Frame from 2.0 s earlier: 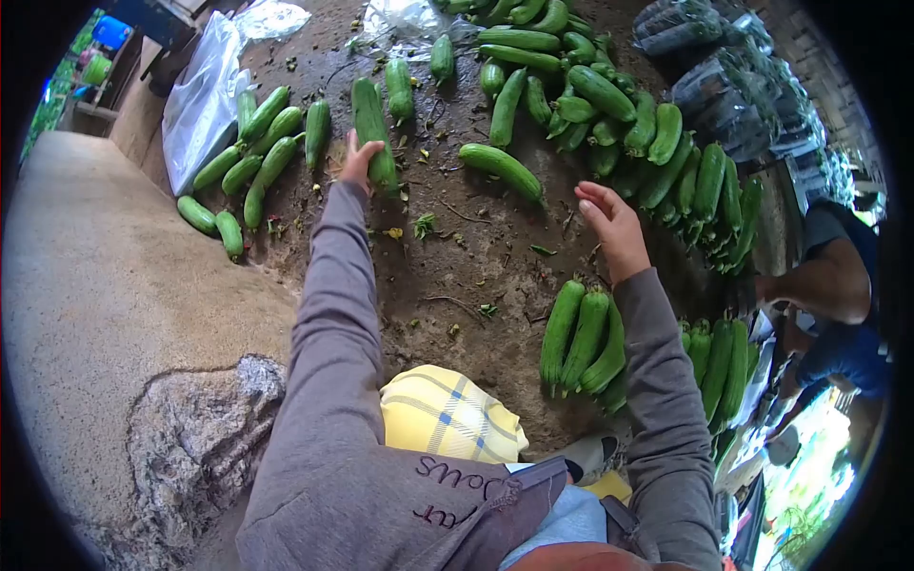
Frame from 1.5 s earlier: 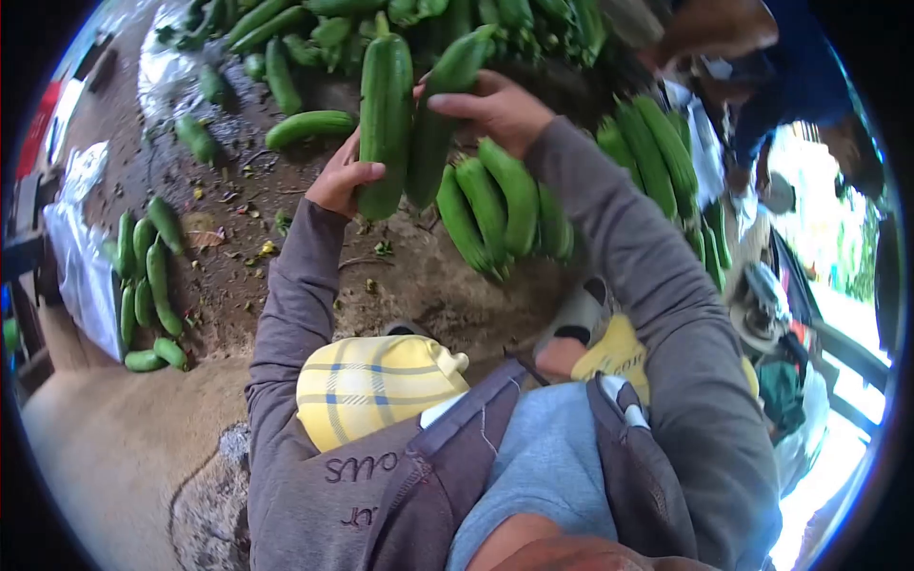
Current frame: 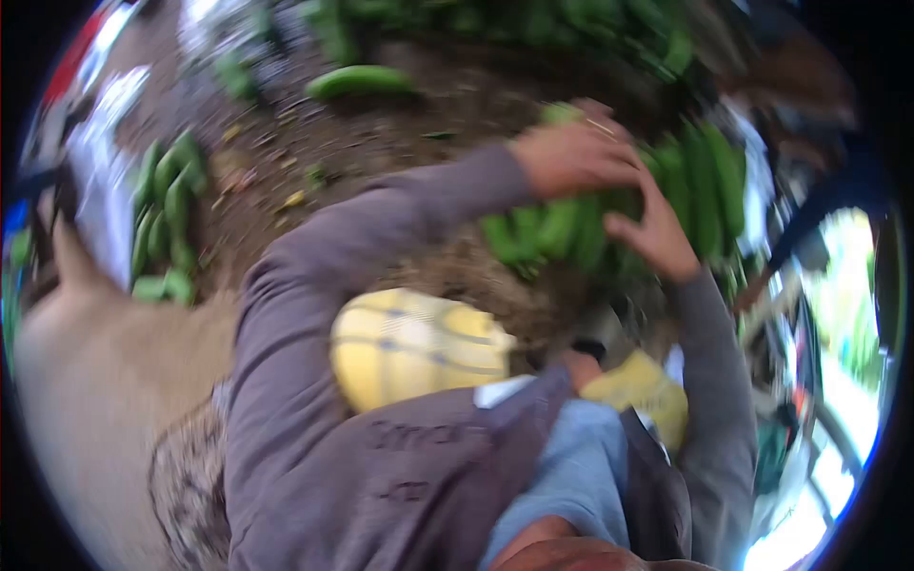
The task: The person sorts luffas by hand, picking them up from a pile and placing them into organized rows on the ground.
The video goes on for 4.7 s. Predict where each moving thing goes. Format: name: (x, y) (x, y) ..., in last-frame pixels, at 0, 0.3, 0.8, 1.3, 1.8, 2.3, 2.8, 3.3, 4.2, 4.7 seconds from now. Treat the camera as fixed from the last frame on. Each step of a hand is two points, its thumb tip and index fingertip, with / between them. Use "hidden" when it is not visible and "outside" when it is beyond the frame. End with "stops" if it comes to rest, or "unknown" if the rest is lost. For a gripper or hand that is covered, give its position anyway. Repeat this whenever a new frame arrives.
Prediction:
slender green luffa: hidden (679, 175) (654, 180) hidden hidden hidden hidden hidden hidden hidden
long crooked green luffa: (179, 221) (179, 221) (179, 221) (184, 199) (265, 92) (406, 96) (482, 96) (732, 179) (803, 321) (790, 332)
left hand: (582, 177)/(631, 176) (431, 91)/(415, 45) (189, 242)/(175, 247) (186, 226)/(191, 223) (233, 122)/(248, 123) (389, 92)/(397, 92) (459, 92)/(457, 80) (409, 63)/(430, 53) (379, 177)/(365, 148) (378, 180)/(362, 151)
right hand: (619, 214)/(634, 161) (670, 211)/(693, 184) (673, 196)/(674, 162) (603, 163)/(589, 123) (607, 184)/(595, 139) (485, 91)/(446, 25) (548, 124)/(550, 67) (736, 238)/(758, 212) (792, 353)/(814, 350) (786, 366)/(800, 368)

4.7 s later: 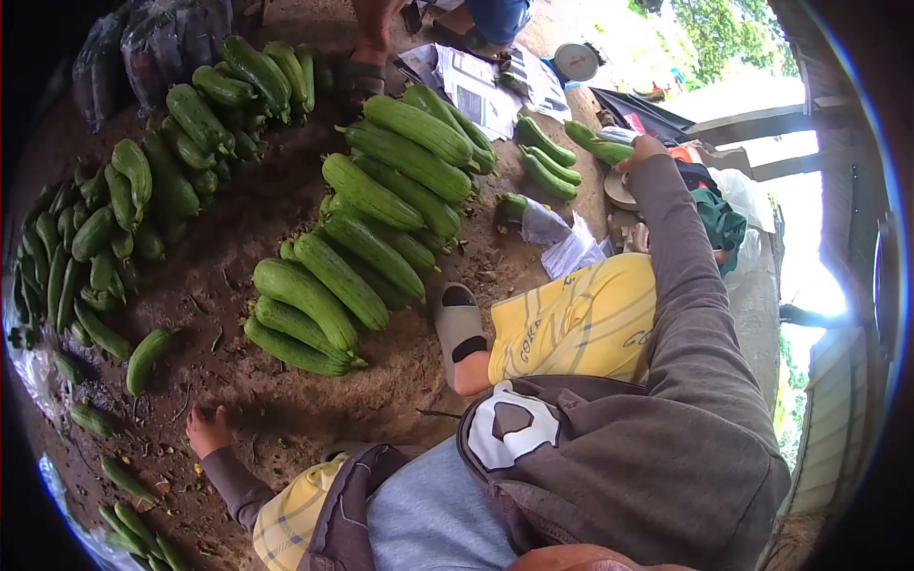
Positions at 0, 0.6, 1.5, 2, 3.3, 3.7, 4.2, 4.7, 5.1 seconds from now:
long crooked green luffa: (597, 144) (451, 54) hidden hidden hidden hidden hidden hidden hidden
curved green luffa: (147, 358) (147, 358) (147, 358) (147, 358) (147, 358) (151, 356) (114, 239) (167, 134) (167, 134)
stout green luffa: (91, 420) (91, 420) (91, 420) (91, 420) (91, 420) (91, 420) (91, 420) (89, 411) (125, 307)
left hand: (219, 411)/(194, 403) (199, 443)/(165, 451) (197, 440)/(171, 448) (139, 482)/(133, 495) (114, 368)/(100, 367) (139, 375)/(124, 364) (90, 389)/(76, 404) (96, 425)/(100, 421) (138, 388)/(122, 363)
right hand: (623, 169)/(638, 152) (501, 83)/(489, 66) (128, 349)/(111, 337) (177, 371)/(150, 325) (188, 315)/(167, 273) (167, 306)/(169, 272) (132, 257)/(137, 227) (136, 221)/(127, 198) (116, 331)/(125, 306)

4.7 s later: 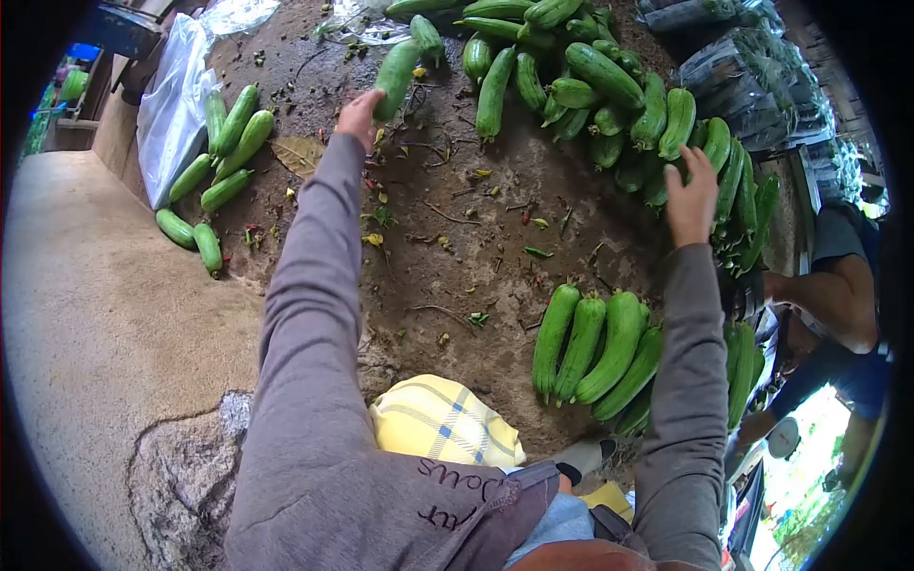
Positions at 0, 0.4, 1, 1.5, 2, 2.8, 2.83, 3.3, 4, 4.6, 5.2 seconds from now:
stout green luffa: (394, 79) (596, 168) (753, 172) (750, 182) stops
light green luffa: (246, 144) (246, 144) (246, 144) (246, 144) (264, 141) (778, 201) (782, 207) (771, 204) stops
plump green luffa: (236, 120) (236, 120) (236, 120) (236, 120) (236, 120) (236, 120) (236, 120) (237, 122) (484, 89) (577, 197) (580, 228)
left hand: (383, 90)/(380, 92) (527, 202)/(529, 162) (275, 160)/(251, 147) (246, 170)/(221, 164) (265, 170)/(241, 164) (307, 101)/(287, 82) (292, 103)/(272, 85) (259, 122)/(236, 127) (477, 135)/(459, 89) (563, 213)/(565, 197) (582, 232)/(583, 210)
right hand: (668, 166)/(681, 147) (592, 172)/(597, 166) (698, 170)/(718, 147) (540, 267)/(542, 239) (553, 248)/(556, 223) (761, 203)/(764, 207) (765, 205)/(770, 213) (771, 221)/(781, 225) (583, 154)/(563, 144) (572, 237)/(618, 202) (590, 269)/(618, 236)

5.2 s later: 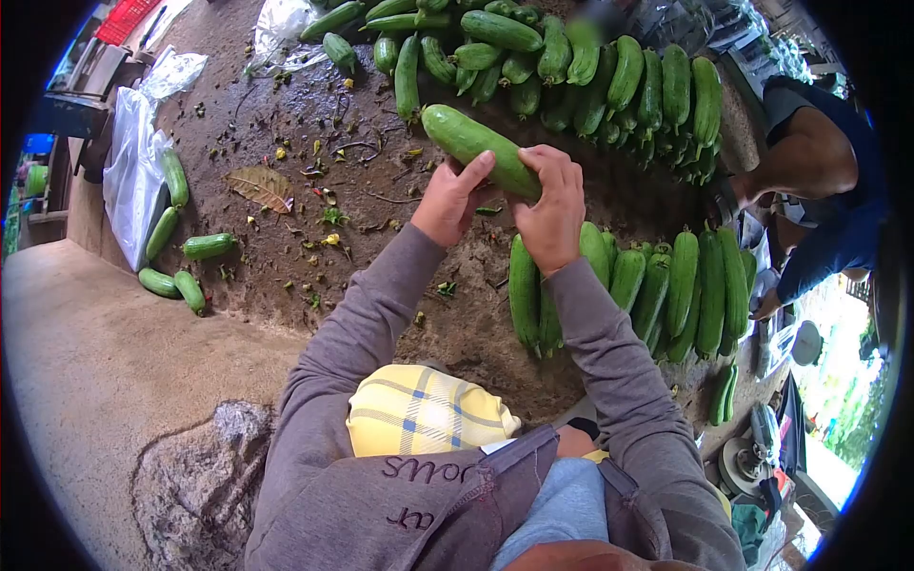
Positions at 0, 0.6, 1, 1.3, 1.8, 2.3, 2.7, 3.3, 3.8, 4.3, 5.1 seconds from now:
plump green luffa: (481, 151) (482, 154) (661, 57) (653, 62) (652, 65) (652, 65) (652, 65) (652, 65) hidden hidden hidden
short green luffa: (207, 246) (207, 246) (207, 246) (199, 247) (242, 161) (543, 130) (610, 71) (570, 41) hidden hidden hidden
small green luffa: (188, 291) (188, 291) (188, 291) (188, 291) (188, 291) (188, 291) (186, 282) (269, 131) (611, 37) (605, 51) (605, 51)
left hand: (492, 159)/(494, 144) (486, 185)/(489, 144) (297, 167)/(272, 165) (230, 229)/(209, 257) (252, 175)/(251, 164) (240, 189)/(207, 185) (190, 283)/(181, 283) (234, 148)/(258, 139) (349, 185)/(328, 161) (337, 205)/(307, 165) (190, 182)/(166, 208)
right hand: (518, 195)/(529, 153) (497, 205)/(519, 165) (653, 90)/(676, 73) (654, 88)/(659, 58) (455, 142)/(464, 116) (544, 130)/(537, 131) (600, 74)/(627, 68) (459, 74)/(451, 26) (605, 54)/(626, 35) (423, 103)/(430, 68) (376, 207)/(377, 153)

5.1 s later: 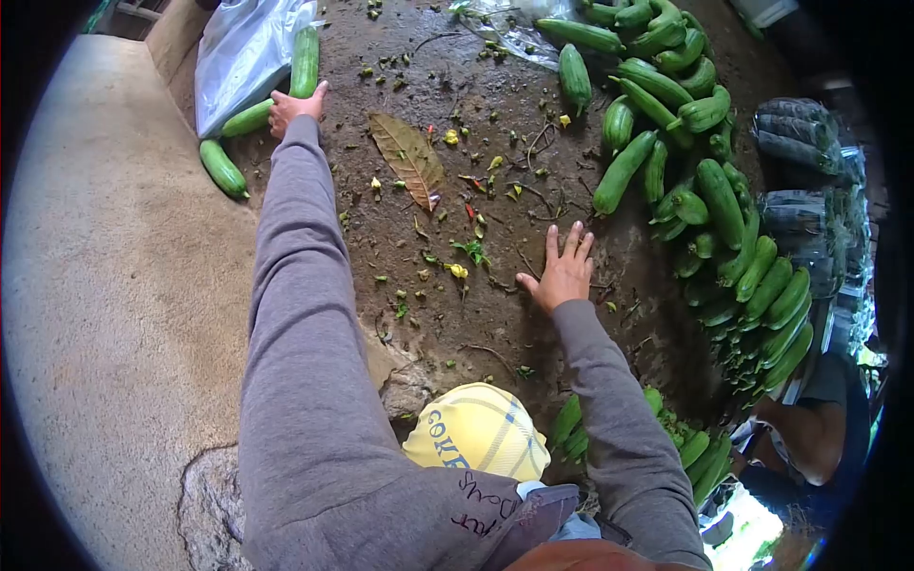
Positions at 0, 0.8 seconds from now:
straight pale green luffa: (304, 63) (249, 91)
left hand: (325, 89)/(277, 99) (262, 84)/(258, 106)

